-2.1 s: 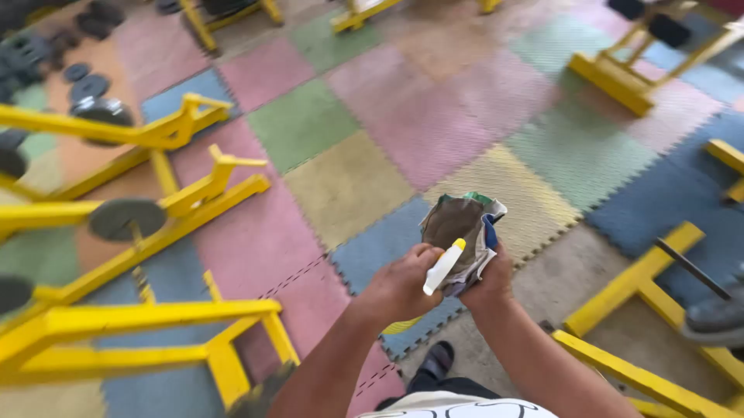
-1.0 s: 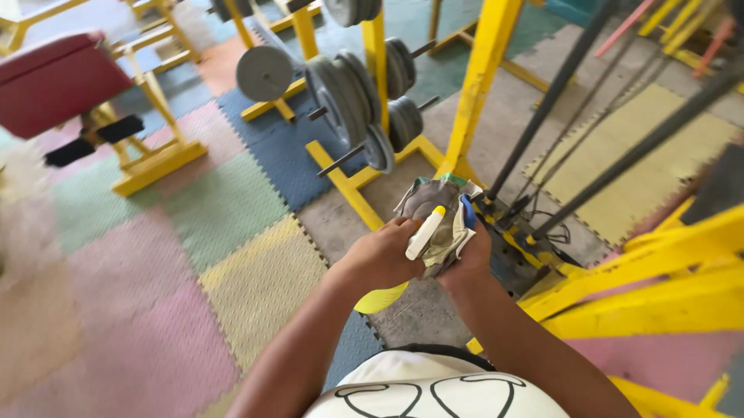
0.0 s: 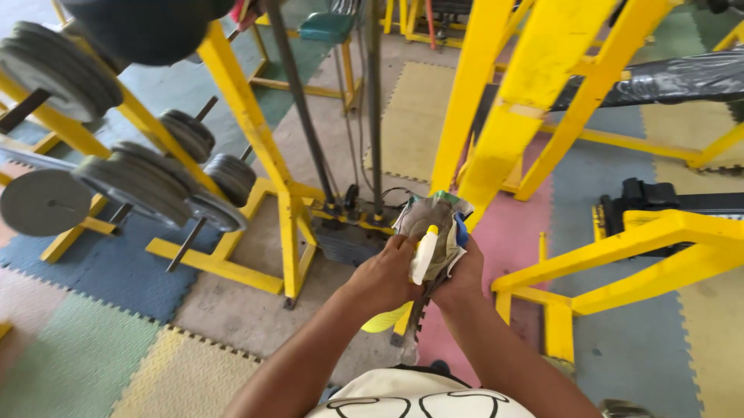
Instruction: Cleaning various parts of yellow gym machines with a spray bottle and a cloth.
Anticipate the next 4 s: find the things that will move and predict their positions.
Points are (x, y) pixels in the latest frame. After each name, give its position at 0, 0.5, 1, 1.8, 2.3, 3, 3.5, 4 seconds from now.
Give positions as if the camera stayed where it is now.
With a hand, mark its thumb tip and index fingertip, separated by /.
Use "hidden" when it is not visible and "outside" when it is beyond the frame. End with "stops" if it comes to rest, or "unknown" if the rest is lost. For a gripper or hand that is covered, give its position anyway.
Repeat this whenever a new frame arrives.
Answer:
yellow spray bottle with white nozzle: (409, 276) (482, 256) (480, 239) (464, 186) (463, 201) (459, 208) (456, 217) (451, 222)
multicolored patchwork cloth: (436, 232) (525, 225) (531, 228) (592, 95) (525, 86) (553, 109) (540, 56) hidden
left hand: (424, 293)/(413, 237) (497, 264)/(485, 221) (500, 242)/(490, 195) (484, 185)/(473, 139) (478, 203)/(470, 157) (477, 211)/(472, 164) (470, 216)/(466, 172) (466, 219)/(464, 176)
right hand: (460, 223)/(438, 215) (549, 213)/(523, 196) (565, 211)/(534, 189) (541, 152)/(566, 104) (516, 99)/(516, 56) (505, 133)/(511, 104) (530, 91)/(526, 28) unknown

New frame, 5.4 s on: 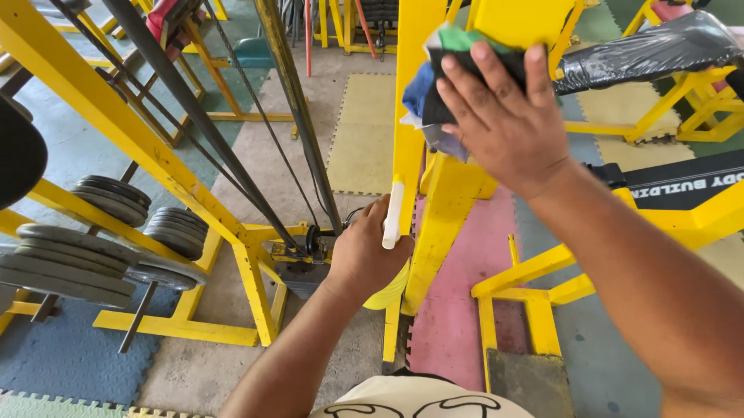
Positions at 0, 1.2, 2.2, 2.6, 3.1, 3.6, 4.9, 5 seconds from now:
yellow spray bottle with white nozzle: (391, 244) (371, 241) (372, 240) (377, 239) (389, 223) (426, 197) (389, 225) (386, 228)
multicolored patchwork cloth: (465, 91) (448, 23) (429, 118) (423, 151) (425, 176) (597, 136) (442, 30) (440, 100)
left hand: (405, 237)/(392, 197) (386, 239)/(369, 197) (387, 240)/(371, 193) (396, 236)/(382, 193) (410, 218)/(398, 171) (446, 195)/(429, 149) (404, 222)/(391, 173) (404, 221)/(391, 177)
right hand: (445, 138)/(439, 93) (395, 24)/outside unknown

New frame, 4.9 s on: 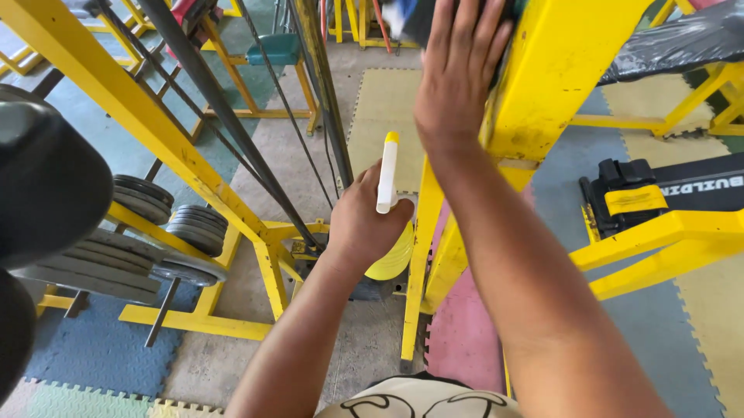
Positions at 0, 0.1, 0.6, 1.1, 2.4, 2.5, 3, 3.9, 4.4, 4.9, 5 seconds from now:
yellow spray bottle with white nozzle: (387, 209) (384, 212) (388, 215) (381, 222) (398, 240) (407, 236) (429, 230) (419, 222) (390, 224) (382, 225) (381, 227)
multicolored patchwork cloth: (436, 17) (437, 88) (447, 8) hidden (457, 178) (489, 161) (542, 167) (457, 35) (442, 98) (436, 125) (431, 150)
left hand: (402, 206)/(388, 158) (402, 205)/(389, 162) (403, 213)/(391, 167) (397, 218)/(386, 178) (416, 233)/(406, 205) (425, 231)/(414, 200) (444, 222)/(428, 203) (437, 215)/(426, 177) (403, 218)/(391, 180) (398, 219)/(388, 187) (397, 221)/(386, 190)
right hand: (430, 57)/(446, 4) (429, 119)/(432, 77) (449, 40)/outside (444, 4)/outside (462, 193)/(472, 163) (491, 184)/(503, 154) (550, 189)/(567, 158) (467, 66)/(494, 22) unknown

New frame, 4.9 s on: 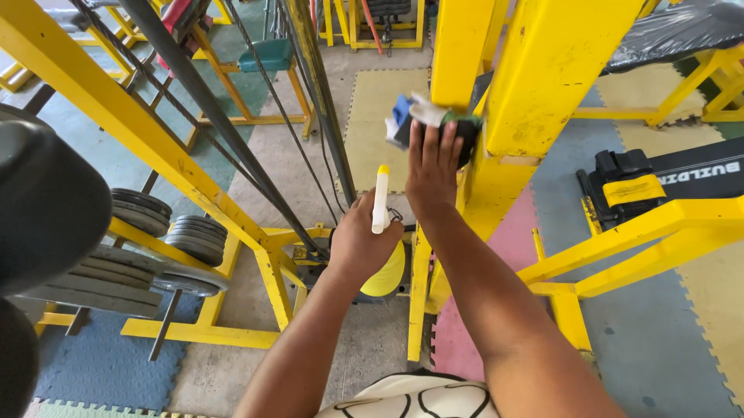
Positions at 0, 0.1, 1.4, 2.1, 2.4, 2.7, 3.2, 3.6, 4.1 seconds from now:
multicolored patchwork cloth: (430, 128) (427, 153) hidden (420, 159) (422, 165) (415, 139) outside (440, 64) (424, 189)
left hand: (396, 225)/(384, 193) (395, 227)/(382, 196) (398, 228)/(387, 189) (401, 233)/(388, 193) (401, 235)/(391, 195) (402, 232)/(391, 193) (397, 239)/(386, 198) stops
right hand: (419, 154)/(422, 121) (418, 179)/(417, 148) unknown

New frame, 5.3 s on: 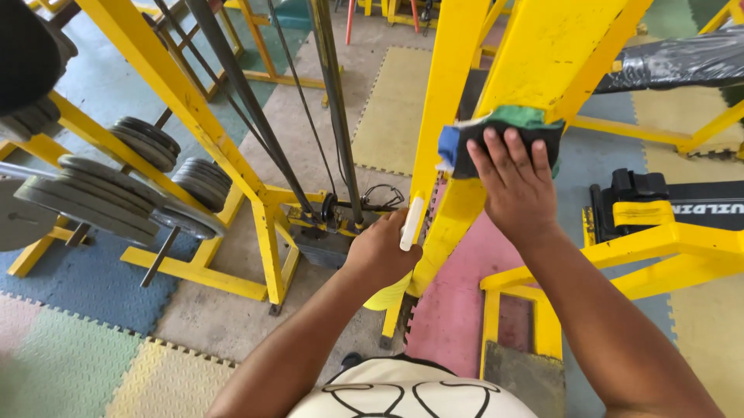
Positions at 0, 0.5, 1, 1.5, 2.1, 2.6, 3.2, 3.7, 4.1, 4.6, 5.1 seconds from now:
yellow spray bottle with white nozzle: (400, 253) (395, 265) (410, 287) (409, 281) (391, 307) (398, 310) (397, 304) (400, 295) (399, 300) (393, 308) (383, 322)
multicolored patchwork cloth: (500, 142) (461, 230) (477, 271) (470, 200) (438, 250) (450, 227) (445, 249) (452, 194) (446, 237) (457, 300) (440, 329)
left hand: (414, 248)/(407, 210) (410, 259)/(404, 226) (425, 286)/(418, 260) (422, 282)/(414, 251) (403, 301)/(394, 272) (411, 308)/(401, 275) (409, 302)/(401, 270) (413, 296)/(404, 262) (413, 301)/(407, 265) (406, 311)/(409, 277) (392, 332)/(404, 295)
right hand: (489, 180)/(467, 152) (457, 247)/(436, 229) (476, 295)/(470, 269) (465, 233)/(447, 213) (434, 271)/(421, 251) (451, 250)/(430, 229) (444, 265)/(425, 247) (445, 218)/(430, 198) (447, 252)/(427, 233) (474, 300)/(471, 287) (454, 331)/(450, 316)

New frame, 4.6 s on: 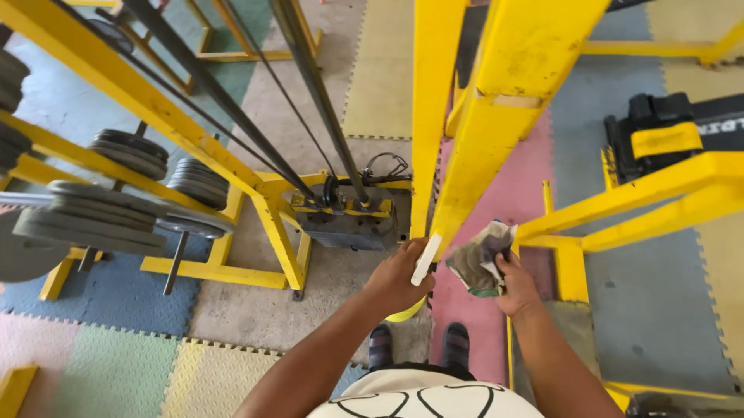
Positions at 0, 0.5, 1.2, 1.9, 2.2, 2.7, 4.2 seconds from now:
yellow spray bottle with white nozzle: (417, 276) (409, 293) (396, 290) (392, 278) (406, 271) (450, 252) (434, 227)
multicolored patchwork cloth: (480, 258) (467, 290) (473, 229) (436, 249) (422, 236) (551, 194) (460, 185)
left hand: (431, 278)/(429, 242) (420, 301)/(427, 262) (407, 295)/(412, 254) (401, 280)/(402, 250) (416, 276)/(416, 244) (460, 253)/(455, 218) (443, 230)/(432, 198)
right hand: (498, 256)/(494, 243) (482, 290)/(476, 275) (457, 246)/(480, 225) (445, 244)/(445, 239) (447, 236)/(440, 227) (574, 191)/(555, 180) (462, 186)/(449, 182)

